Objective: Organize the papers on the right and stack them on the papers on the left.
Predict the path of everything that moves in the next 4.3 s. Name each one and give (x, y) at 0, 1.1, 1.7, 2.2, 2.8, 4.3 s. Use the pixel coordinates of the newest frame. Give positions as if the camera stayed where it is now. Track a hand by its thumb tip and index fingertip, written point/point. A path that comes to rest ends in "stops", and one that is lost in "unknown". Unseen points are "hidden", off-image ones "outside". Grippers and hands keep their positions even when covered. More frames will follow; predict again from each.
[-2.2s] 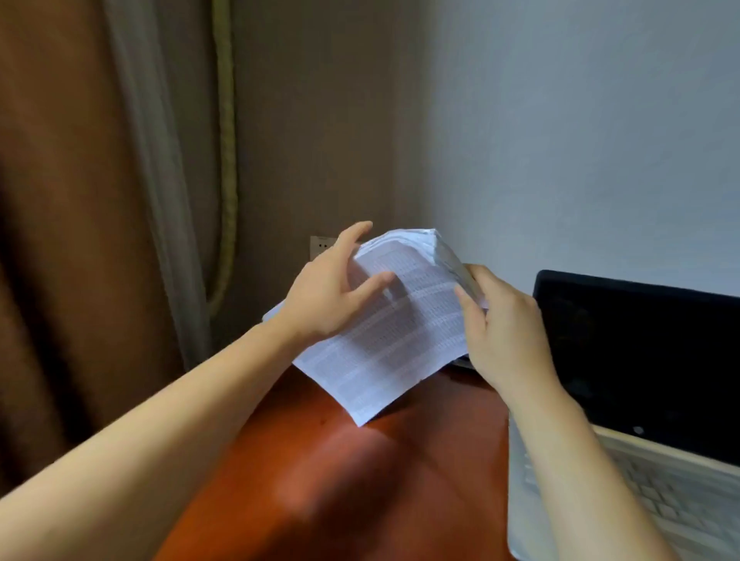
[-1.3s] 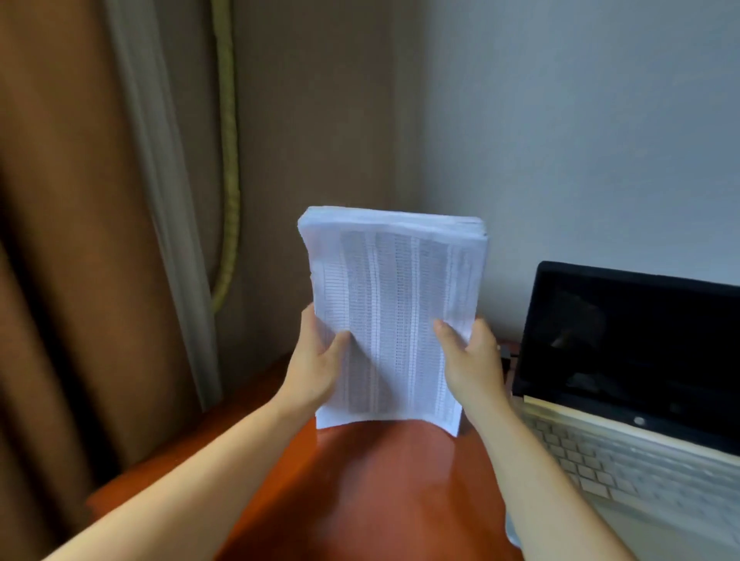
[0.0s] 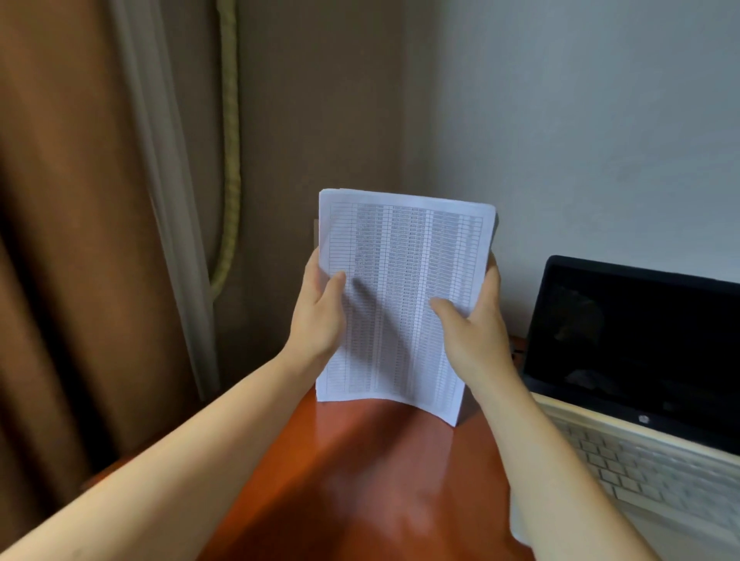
thick stack of printed papers: (400, 303) (359, 397) (336, 393) (319, 374) stops
left hand: (339, 273)/(334, 242) (315, 360)/(318, 364) (302, 344)/(305, 354) (289, 326)/(293, 342) (550, 392)/(538, 361) outside
right hand: (439, 298)/(479, 247) (429, 402)/(426, 403) (406, 368)/(419, 371) (378, 367)/(390, 364) (648, 430)/(627, 427) outside

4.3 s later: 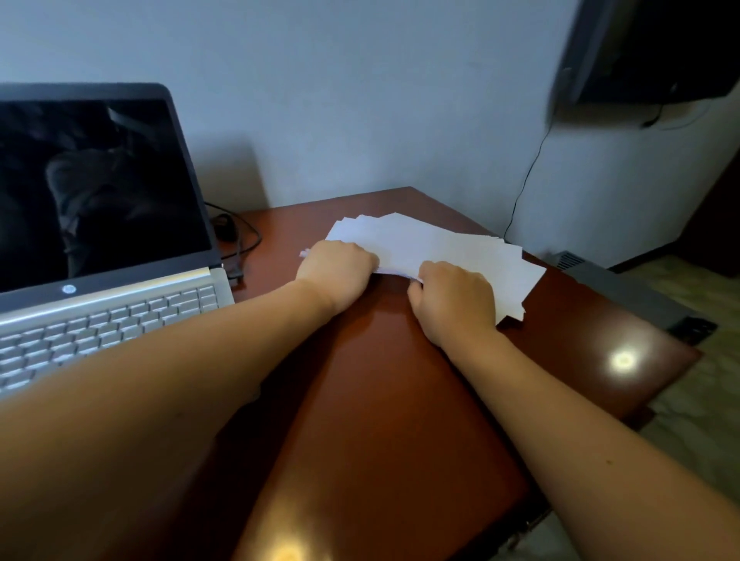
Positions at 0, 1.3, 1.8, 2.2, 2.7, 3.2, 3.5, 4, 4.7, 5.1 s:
messy pile of loose papers: (425, 252) outside outside outside stops
left hand: (352, 263)/(361, 271) outside outside outside outside outside outside outside outside outside
right hand: (421, 272)/(428, 284) outside outside outside outside outside outside outside outside outside

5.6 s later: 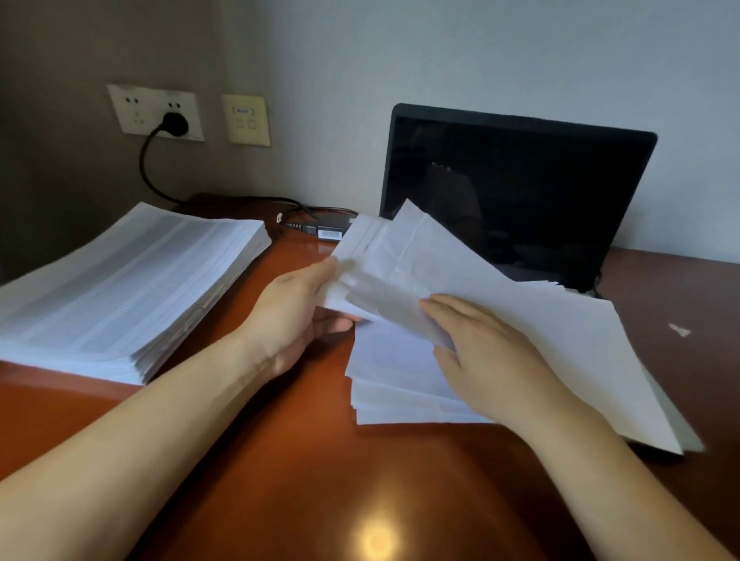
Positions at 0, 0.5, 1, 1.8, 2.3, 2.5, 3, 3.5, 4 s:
thin batch of text-printed sheets: (486, 295) (421, 253) (459, 156) (474, 196) (477, 206) (471, 203) (321, 240) (185, 281) (131, 284)
left hand: (334, 258)/(357, 280) (376, 291)/(384, 277) (404, 135)/(401, 136) (419, 200)/(416, 180) (399, 193)/(417, 191) (388, 187)/(408, 190) (222, 202)/(237, 213) (79, 242)/(74, 211) (220, 243)/(230, 248)
right hand: (439, 333)/(424, 300) (454, 286)/(434, 282) (531, 174)/(516, 156) (529, 202)/(544, 162) (518, 240)/(533, 203) (536, 233)/(531, 203) (386, 238)/(401, 198) (222, 271)/(231, 229) (307, 278)/(304, 255)

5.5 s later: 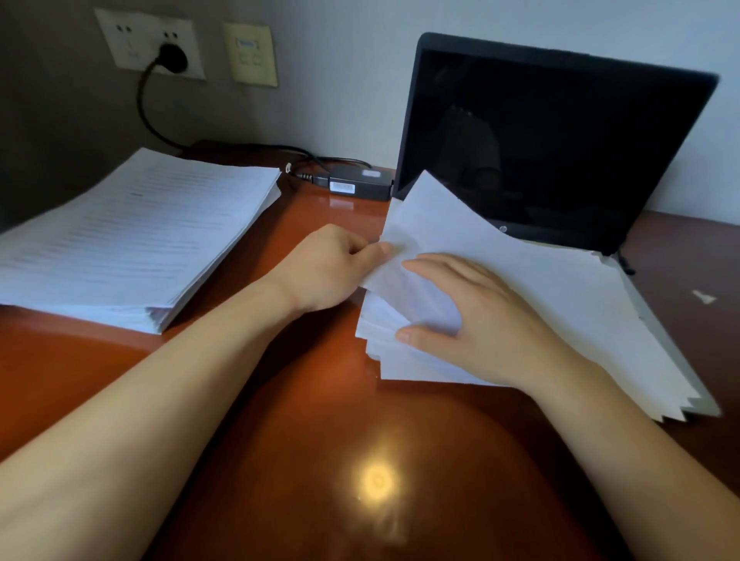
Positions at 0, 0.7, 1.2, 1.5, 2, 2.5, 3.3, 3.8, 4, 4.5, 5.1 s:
thick stack of printed papers: (133, 318) (133, 318) (133, 318) (133, 318) (133, 318) (133, 318) (133, 318) (133, 318) (133, 318) (133, 318) (92, 263)
thin batch of blank-backed sheets: (509, 278) (512, 269) (514, 273) (504, 265) (420, 213) (519, 96) (492, 126) (257, 168) (180, 191) (156, 242) hidden
left hand: (394, 240)/(356, 284) (396, 279)/(365, 293) (382, 239)/(379, 272) (369, 221)/(368, 252) (387, 248)/(401, 243) (407, 90)/(409, 100) (407, 151)/(404, 111) (174, 115)/(168, 82) (92, 149)/(76, 103) (85, 195)/(83, 210) (58, 220)/(70, 218)
right hand: (399, 331)/(406, 256) (441, 292)/(428, 281) (445, 293)/(423, 264) (420, 310)/(415, 260) (463, 255)/(439, 256) outside (543, 149)/(552, 125) (342, 162)/(335, 145) (254, 185)/(248, 159) (205, 209)/(246, 190) (221, 216)/(220, 215)

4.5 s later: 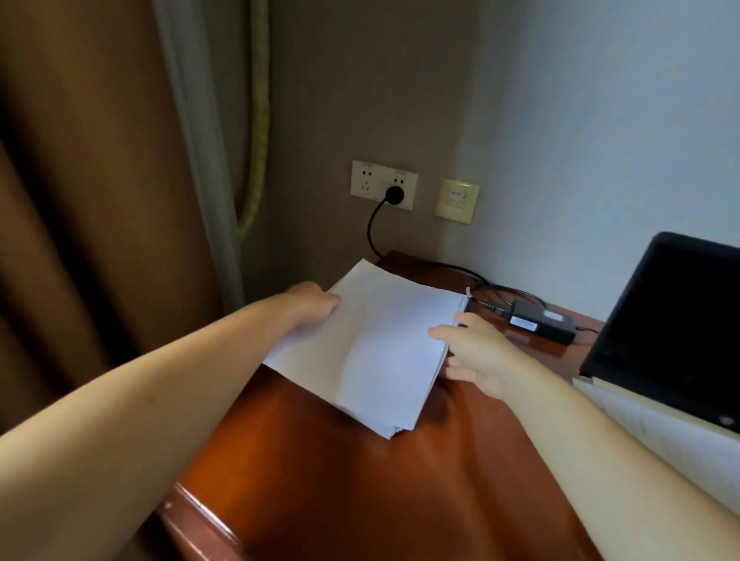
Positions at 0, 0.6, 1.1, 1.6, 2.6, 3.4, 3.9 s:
thick stack of printed papers: (376, 426) (361, 370) (474, 288) (502, 281) (523, 299) (489, 291) (474, 304)
left hand: (336, 298)/(325, 304) (328, 319)/(330, 317) (387, 262)/(405, 234) (392, 215)/(396, 210) (432, 111)/(423, 150) (386, 261)/(351, 227) (396, 249)/(397, 237)
right hand: (427, 332)/(450, 316) (439, 341)/(434, 337) (511, 268)/(524, 250) (538, 255)/(558, 221) (624, 161)/(605, 191) (521, 284)/(528, 259) (498, 248)/(499, 229)

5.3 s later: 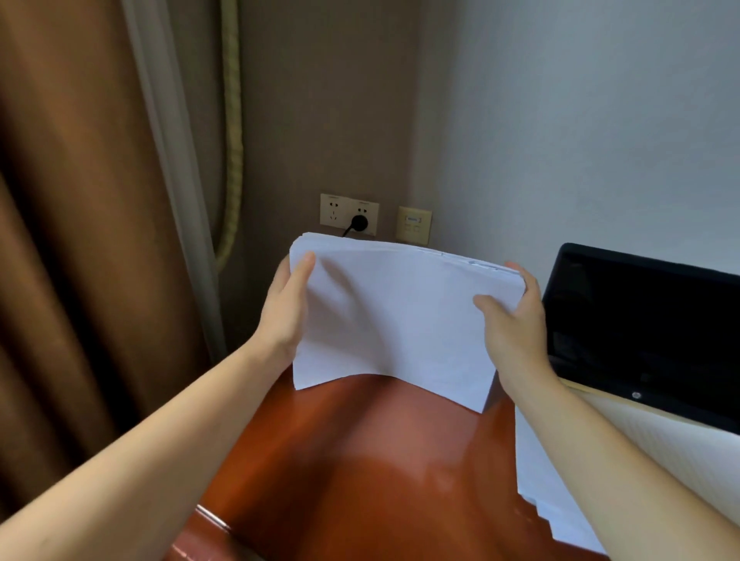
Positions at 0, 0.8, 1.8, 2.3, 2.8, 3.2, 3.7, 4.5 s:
thick stack of printed papers: (399, 318) (404, 317) (405, 293) (395, 302) (393, 299) (400, 284) (384, 290) (384, 284)
left hand: (311, 255)/(305, 248) (304, 225)/(308, 243) (332, 252)/(266, 196) (382, 252)/(377, 226) (356, 258)/(358, 256) (345, 259)/(346, 268) (328, 271)/(327, 258) (329, 347)/(317, 302)
right hand: (480, 297)/(502, 265) (511, 253)/(491, 277) (479, 286)/(486, 279) (480, 248)/(477, 232) (467, 256)/(461, 233) (492, 243)/(500, 228) (422, 291)/(430, 280) (421, 342)/(432, 306)

